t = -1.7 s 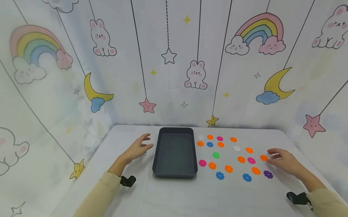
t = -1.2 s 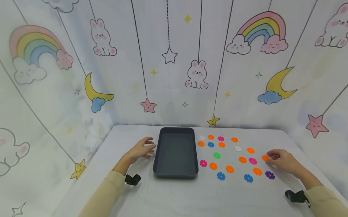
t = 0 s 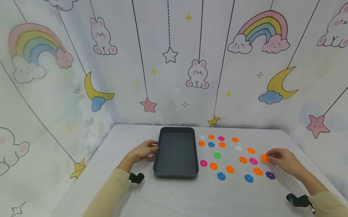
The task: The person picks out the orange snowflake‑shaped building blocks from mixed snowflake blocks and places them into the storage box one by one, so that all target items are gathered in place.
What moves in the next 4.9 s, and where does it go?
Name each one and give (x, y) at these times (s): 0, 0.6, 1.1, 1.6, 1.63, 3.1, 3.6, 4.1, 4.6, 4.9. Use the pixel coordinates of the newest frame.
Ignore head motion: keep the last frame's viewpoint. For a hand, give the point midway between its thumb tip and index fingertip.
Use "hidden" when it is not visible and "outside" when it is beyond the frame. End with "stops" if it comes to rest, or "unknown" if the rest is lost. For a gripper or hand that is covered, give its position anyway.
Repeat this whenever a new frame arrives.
orange snowflake block: (265, 159) (252, 150) (238, 149) (222, 150) (220, 150) (189, 156) (178, 159) (169, 160) (162, 162) (162, 163)
right hand: (269, 158) (256, 151) (241, 148) (225, 149) (224, 149) (191, 154) (180, 157) (171, 159) (165, 161) (164, 163)

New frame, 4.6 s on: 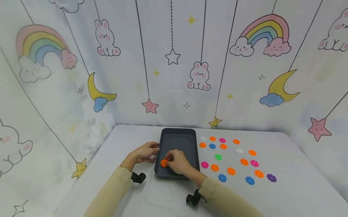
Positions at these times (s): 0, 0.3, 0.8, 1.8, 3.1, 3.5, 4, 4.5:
right hand: (166, 162) (165, 163) (164, 164) (187, 162) (248, 143) (256, 145) (257, 150) (256, 153)

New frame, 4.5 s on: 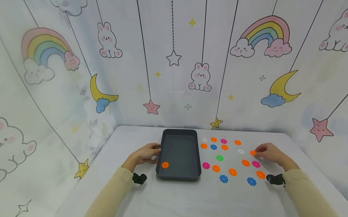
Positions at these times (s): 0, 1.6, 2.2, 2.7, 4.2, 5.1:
orange snowflake block: (253, 153) (243, 150) (231, 151) (218, 151) (184, 156) (173, 168)
right hand: (258, 154) (247, 151) (234, 152) (221, 152) (187, 155) (176, 167)

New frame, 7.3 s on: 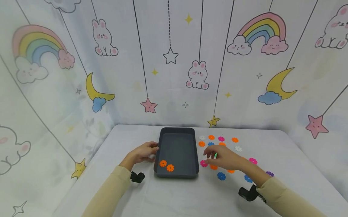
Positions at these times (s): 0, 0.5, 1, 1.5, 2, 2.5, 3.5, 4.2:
orange snowflake block: (258, 171) (258, 171) (258, 171) (258, 171) (257, 172) (258, 171) (222, 156) (196, 152)
right hand: (207, 160) (239, 163) (261, 169) (261, 172) (261, 172) (261, 170) (227, 156) (201, 151)

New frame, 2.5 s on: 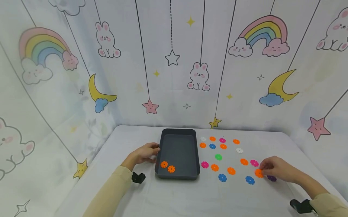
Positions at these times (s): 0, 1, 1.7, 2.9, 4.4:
orange snowflake block: (259, 173) (223, 157) (197, 153) (174, 156) (174, 159)
right hand: (263, 172) (228, 158) (202, 152) (177, 156) (179, 157)

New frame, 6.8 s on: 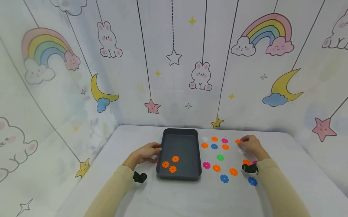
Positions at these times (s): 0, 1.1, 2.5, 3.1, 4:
orange snowflake block: (238, 142) (237, 140) (201, 151) (188, 157) (182, 164)
right hand: (242, 144) (242, 140) (204, 151) (191, 156) (184, 163)

